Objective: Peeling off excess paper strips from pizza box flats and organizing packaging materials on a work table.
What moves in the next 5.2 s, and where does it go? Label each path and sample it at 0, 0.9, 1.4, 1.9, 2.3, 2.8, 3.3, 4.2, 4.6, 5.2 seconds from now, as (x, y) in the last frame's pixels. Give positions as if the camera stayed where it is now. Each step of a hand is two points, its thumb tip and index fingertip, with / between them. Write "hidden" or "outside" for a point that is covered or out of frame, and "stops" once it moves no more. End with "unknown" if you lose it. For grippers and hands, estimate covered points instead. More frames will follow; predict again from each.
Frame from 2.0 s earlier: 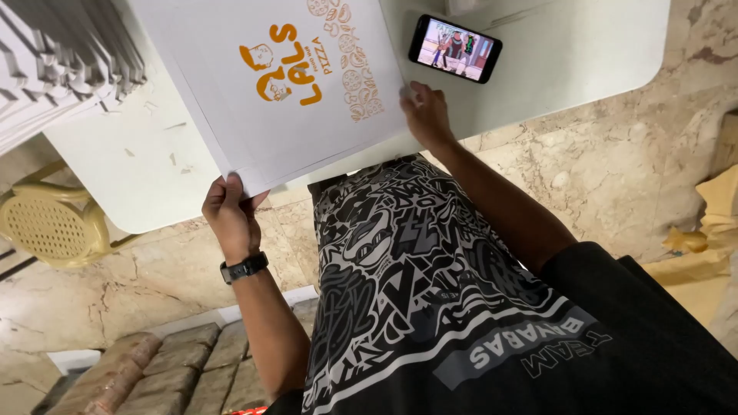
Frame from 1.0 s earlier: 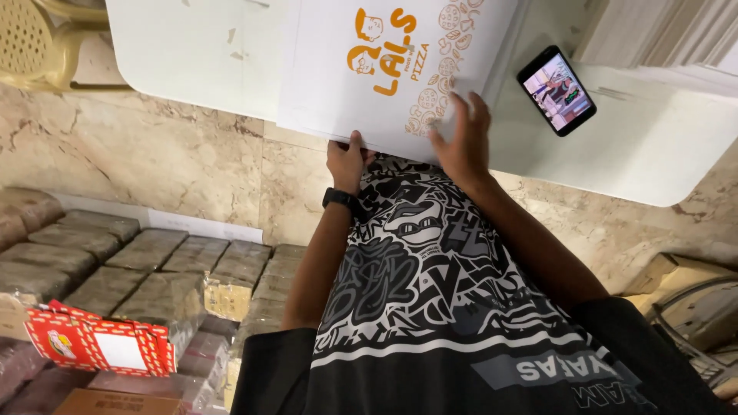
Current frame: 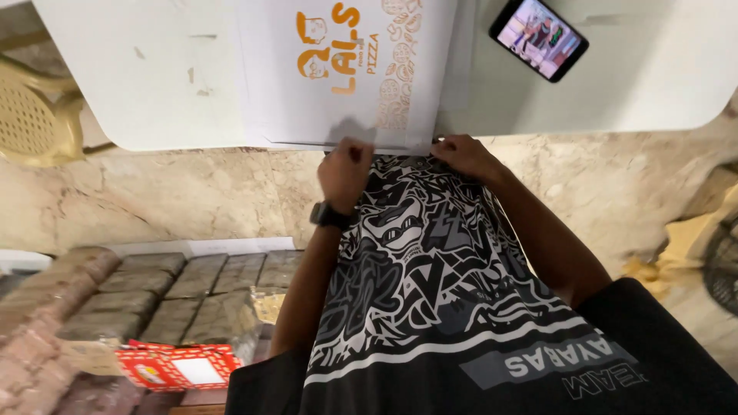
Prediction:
stack of white LALS pizza box flats: (349, 48) (350, 38) (342, 42) (336, 38) (337, 32) (340, 30) (309, 61) (282, 69) (284, 67) (289, 62)
left hand: (369, 144)/(364, 152) (436, 150)/(418, 65) (412, 146)/(415, 68) (401, 137)/(416, 70) (381, 128)/(427, 65) (402, 148)/(420, 66) (291, 143)/(357, 122) (393, 71)/(313, 28) (388, 68)/(317, 27) (274, 145)/(276, 158)
right hand: (430, 149)/(438, 157) (433, 147)/(411, 160) (428, 145)/(413, 163) (419, 138)/(409, 150) (407, 135)/(411, 155) (404, 133)/(423, 167) (431, 60)/(448, 32) (408, 79)/(408, 78) (408, 71)/(411, 70) (417, 65)/(426, 50)

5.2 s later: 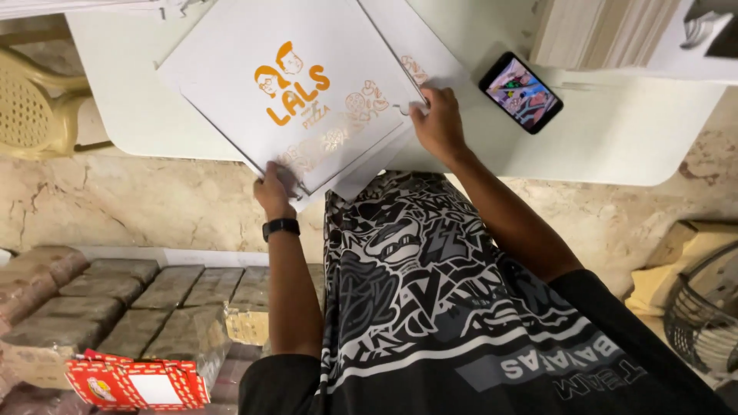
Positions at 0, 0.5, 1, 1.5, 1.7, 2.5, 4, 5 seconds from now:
stack of white LALS pizza box flats: (295, 88) (262, 116) (353, 198) (342, 88) (337, 89) (331, 98) (357, 93) (356, 89)
left hand: (270, 162)/(270, 175) (218, 231)/(216, 229) (226, 226)/(228, 221) (425, 82)/(476, 43) (432, 139)/(393, 76) (424, 139)/(381, 80) (323, 176)/(309, 181) (332, 186)/(330, 203)
right hand: (413, 105)/(423, 93) (434, 107)/(445, 81) (439, 171)/(440, 152) (435, 155)/(439, 161) (431, 157)/(439, 170) (428, 159)/(439, 175) (319, 186)/(337, 183) (317, 174)/(333, 172)

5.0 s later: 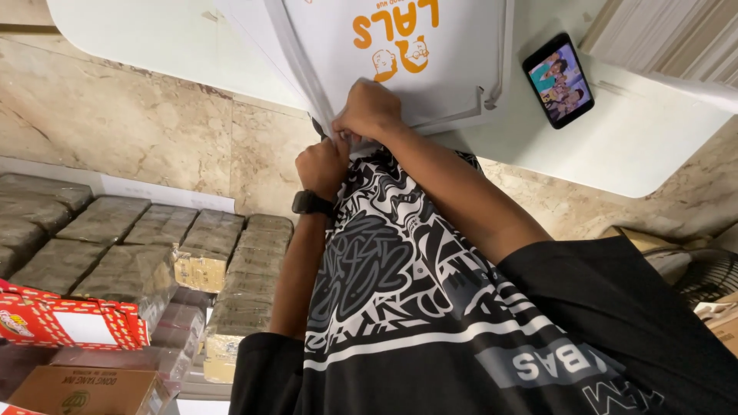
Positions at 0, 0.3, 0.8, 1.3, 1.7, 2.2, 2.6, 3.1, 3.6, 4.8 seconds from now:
stack of white LALS pizza box flats: (394, 32) (396, 33) (396, 32) (376, 24) (391, 15) (390, 6) (406, 2) (407, 4) (435, 3) (437, 2)
white excess paper strips: hidden hidden hidden (280, 49) (285, 45) (284, 52) (292, 63) (294, 63) (311, 58) (333, 45)
left hand: (339, 141)/(334, 159) (333, 135)/(333, 163) (338, 134)/(342, 155) (330, 142)/(331, 159) (337, 134)/(340, 162) (342, 151)/(330, 172) (337, 145)/(332, 167) (333, 147)/(328, 161) (339, 146)/(344, 172) (330, 134)/(313, 144)
right hand: (331, 125)/(351, 126) (337, 125)/(353, 131) (331, 130)/(354, 137) (341, 120)/(351, 121) (335, 130)/(351, 131) (341, 119)/(346, 127) (339, 132)/(349, 124) (340, 134)/(342, 113) (438, 95)/(437, 90) (506, 111)/(506, 84)

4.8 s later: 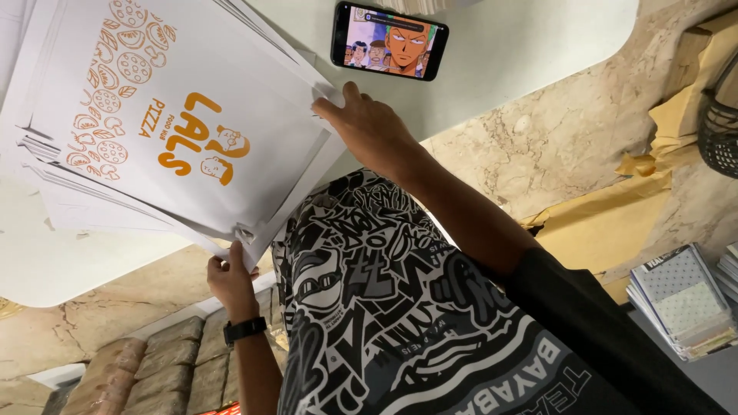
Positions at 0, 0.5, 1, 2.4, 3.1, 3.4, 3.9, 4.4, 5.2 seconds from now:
stack of white LALS pizza box flats: (173, 129) (177, 128) (174, 129) (177, 135) (155, 146) (156, 143) (153, 151) (157, 147) (160, 143)
white excess paper strips: (150, 213) (149, 210) (144, 212) (169, 79) (127, 218) (131, 214) (137, 218) stops
left hand: (238, 244)/(236, 256) (233, 247)/(237, 261) (268, 252)/(236, 240) (264, 253)/(246, 244) (263, 255)/(237, 238) (261, 255)/(242, 239) (261, 254)/(244, 237) (263, 252)/(243, 236) (193, 246)/(176, 238)
right hand: (349, 126)/(322, 109) (350, 123)/(331, 114) (348, 121)/(336, 117) (312, 134)/(306, 109) (354, 135)/(310, 107) (347, 134)/(332, 125) (340, 134)/(325, 125) (349, 128)/(328, 117) (348, 129)/(328, 117)

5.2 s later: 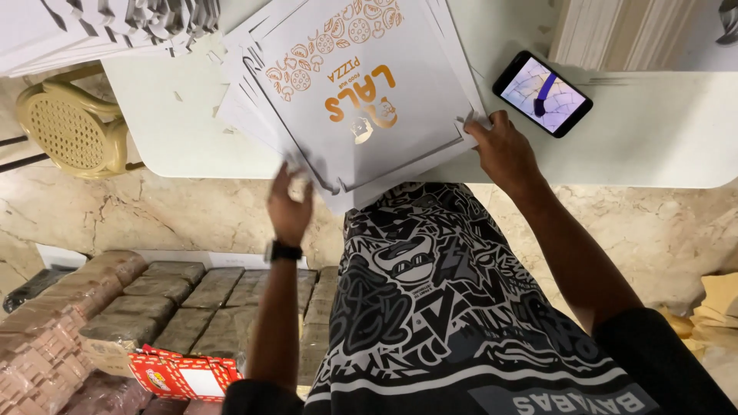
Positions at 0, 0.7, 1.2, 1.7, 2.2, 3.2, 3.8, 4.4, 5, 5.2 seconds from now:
left hand: (310, 179)/(302, 166) (233, 68)/(230, 39) (248, 63)/(237, 45) (236, 73)/(228, 51) (242, 74)/(227, 59) (241, 69)/(222, 51) (240, 65)/(233, 41) (231, 71)/(227, 40) (240, 83)/(225, 44) (230, 80)/(221, 44)
right hand: (478, 146)/(468, 130) (485, 142)/(472, 126) (488, 145)/(475, 127) (488, 142)/(477, 127) (484, 142)/(474, 129) (488, 143)/(472, 126) (486, 143)/(472, 127) (486, 143)/(472, 129) (490, 138)/(474, 121) (492, 134)/(478, 119)

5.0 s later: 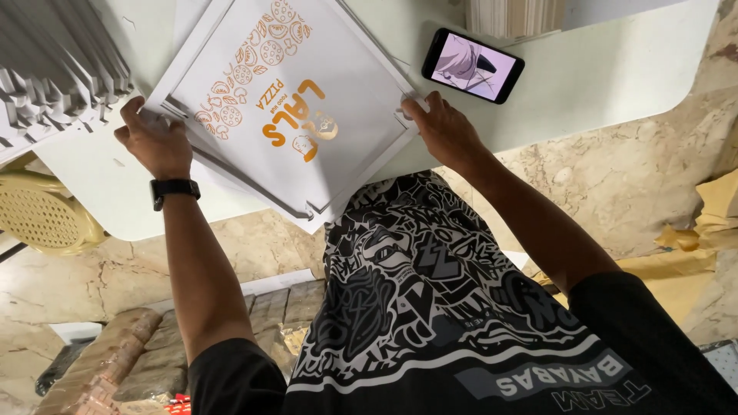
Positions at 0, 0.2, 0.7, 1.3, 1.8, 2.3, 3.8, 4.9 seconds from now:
white excess paper strips: (236, 179) (235, 177) (236, 184) (219, 205) (237, 190) (246, 184) (234, 140) (165, 142)
left hand: (171, 132)/(141, 99) (158, 133)/(135, 101) (171, 130)/(142, 110) (86, 166)/(52, 147) (163, 144)/(136, 120) (171, 125)/(155, 98) (170, 112)/(162, 117) (131, 240)/(107, 228)
right hand: (431, 120)/(410, 109) (432, 116)/(413, 105) (429, 136)/(403, 98) (419, 101)/(425, 98) (410, 104)/(411, 88) (411, 98)/(413, 92) (380, 206)/(353, 211) (415, 108)/(419, 95)

